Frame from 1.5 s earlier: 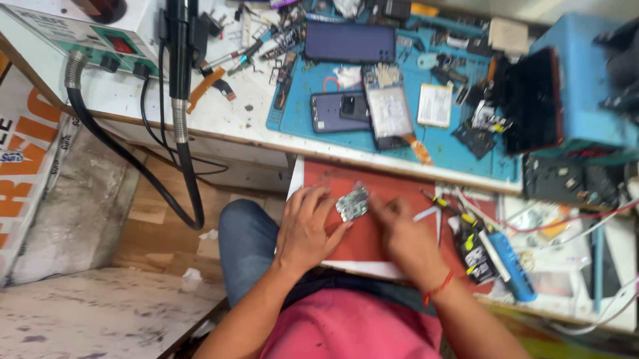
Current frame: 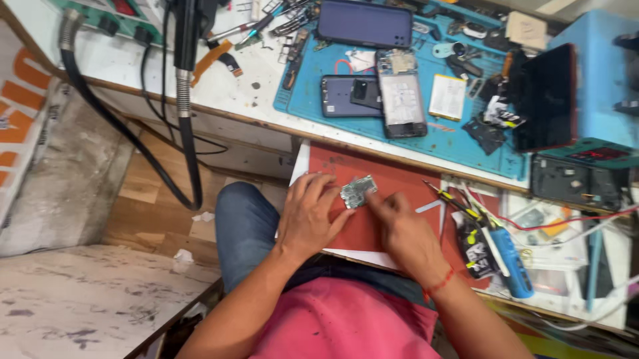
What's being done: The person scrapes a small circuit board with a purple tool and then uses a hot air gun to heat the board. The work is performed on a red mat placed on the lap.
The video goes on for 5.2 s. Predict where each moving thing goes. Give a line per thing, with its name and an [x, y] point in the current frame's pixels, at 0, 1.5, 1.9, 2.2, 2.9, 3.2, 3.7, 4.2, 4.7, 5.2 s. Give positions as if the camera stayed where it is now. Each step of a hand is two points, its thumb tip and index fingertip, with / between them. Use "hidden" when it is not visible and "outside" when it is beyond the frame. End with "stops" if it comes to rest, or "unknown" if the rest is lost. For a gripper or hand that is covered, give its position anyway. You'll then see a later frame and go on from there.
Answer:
black hot air gun with hose: [186, 25] [225, 118] [369, 211] [298, 239] [314, 225] [322, 222] [302, 200] [294, 203] [302, 205] [299, 207]
left hand: [351, 211]/[341, 186] [280, 141]/[265, 119] [331, 267]/[315, 255] [294, 228]/[305, 218] [332, 218]/[333, 205] [339, 205]/[339, 192] [320, 185]/[323, 177] [312, 193]/[316, 187] [316, 192]/[318, 186] [316, 198]/[317, 190]
right hand: [390, 219]/[370, 192] [403, 231]/[421, 206] [376, 216]/[381, 200] [336, 255]/[351, 206] [478, 201]/[418, 179] [441, 236]/[422, 208] [387, 208]/[385, 183] [373, 199]/[367, 169] [385, 196]/[375, 172] [380, 195]/[370, 173]

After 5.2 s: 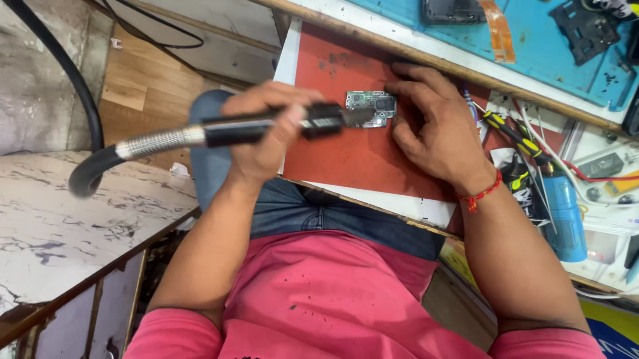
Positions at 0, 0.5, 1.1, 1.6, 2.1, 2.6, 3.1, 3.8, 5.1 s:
black hot air gun with hose: [275, 126] [284, 137] [281, 138] [279, 135] [280, 126] [285, 140] [274, 120] [267, 152] [276, 146]
left hand: [302, 114]/[307, 103] [301, 110]/[305, 106] [303, 122]/[303, 115] [299, 117]/[298, 106] [306, 119]/[303, 108] [305, 121]/[303, 109] [298, 113]/[295, 103] [289, 132]/[285, 122] [302, 136]/[293, 121]
right hand: [401, 120]/[392, 85] [398, 118]/[394, 83] [400, 115]/[395, 82] [398, 115]/[395, 79] [402, 113]/[398, 80] [399, 116]/[395, 85] [395, 117]/[391, 82] [394, 116]/[389, 81] [389, 115]/[385, 84]

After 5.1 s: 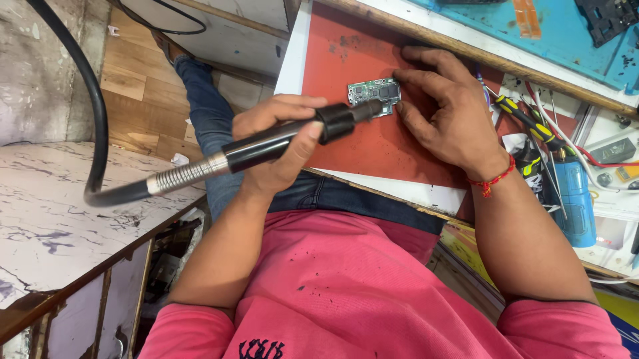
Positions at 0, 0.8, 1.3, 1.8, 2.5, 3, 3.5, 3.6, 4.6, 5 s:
black hot air gun with hose: [292, 137] [292, 142] [291, 140] [285, 133] [288, 150] [286, 145] [291, 152] [289, 152] [260, 151] [259, 159]
left hand: [317, 125]/[308, 111] [320, 131]/[308, 115] [316, 128]/[305, 111] [314, 125]/[307, 111] [312, 134]/[304, 123] [307, 132]/[300, 121] [318, 143]/[308, 130] [317, 144]/[308, 131] [271, 132]/[266, 119] [272, 135]/[265, 122]

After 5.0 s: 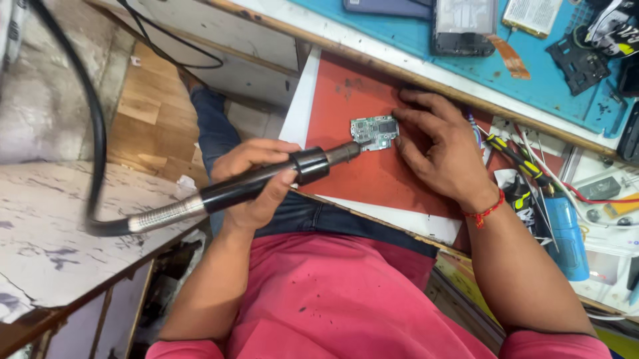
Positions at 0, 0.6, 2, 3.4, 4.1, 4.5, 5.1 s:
small green circuit board: [374, 132] [377, 133] [377, 130] [383, 127] [388, 133] [388, 127] [384, 124]
black hot air gun with hose: [270, 179] [276, 168] [292, 155] [290, 147] [299, 156] [290, 147] [290, 147]
left hand: [283, 159]/[277, 147] [297, 167]/[287, 152] [320, 152]/[311, 138] [315, 137]/[306, 128] [324, 146]/[319, 137] [315, 144]/[309, 135] [318, 145]/[309, 136]

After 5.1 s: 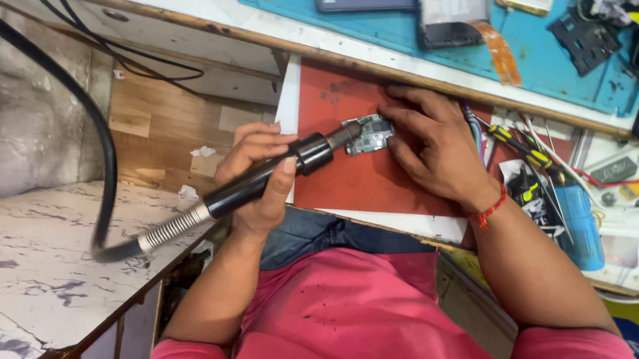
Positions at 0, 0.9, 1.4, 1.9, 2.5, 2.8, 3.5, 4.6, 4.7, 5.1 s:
black hot air gun with hose: [273, 176] [268, 182] [285, 196] [279, 193] [284, 195] [271, 197] [260, 203] [272, 210] [257, 183] [258, 195]
left hand: [301, 170]/[291, 160] [299, 176]/[287, 161] [307, 184]/[293, 170] [296, 170]/[285, 158] [306, 176]/[290, 164] [293, 176]/[280, 167] [280, 188]/[267, 173] [298, 195]/[278, 172] [296, 190]/[278, 170] [291, 182]/[271, 167]
right hand: [395, 145]/[384, 112] [392, 141]/[383, 112] [391, 142]/[385, 112] [392, 142]/[384, 111] [392, 142]/[384, 111] [392, 141]/[386, 112] [386, 155]/[377, 116] stops

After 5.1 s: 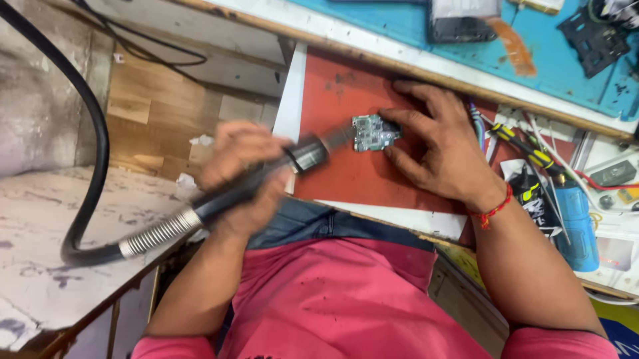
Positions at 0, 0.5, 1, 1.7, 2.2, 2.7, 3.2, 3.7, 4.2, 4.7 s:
black hot air gun with hose: [264, 182] [266, 154] [289, 179] [296, 188] [281, 168] [281, 155] [279, 160] [273, 160] [287, 179] [282, 168]
left hand: [297, 170]/[278, 154] [305, 155]/[290, 140] [318, 173]/[305, 159] [317, 175]/[304, 160] [305, 157]/[295, 144] [314, 156]/[301, 143] [307, 156]/[296, 146] [297, 154]/[288, 146] [309, 169]/[298, 157] [308, 159]/[295, 151]
right hand: [395, 152]/[386, 114] [396, 150]/[392, 108] [402, 142]/[395, 106] [404, 143]/[398, 109] [409, 134]/[404, 97] [407, 134]/[401, 99] [405, 137]/[402, 103] [405, 133]/[403, 100] stops

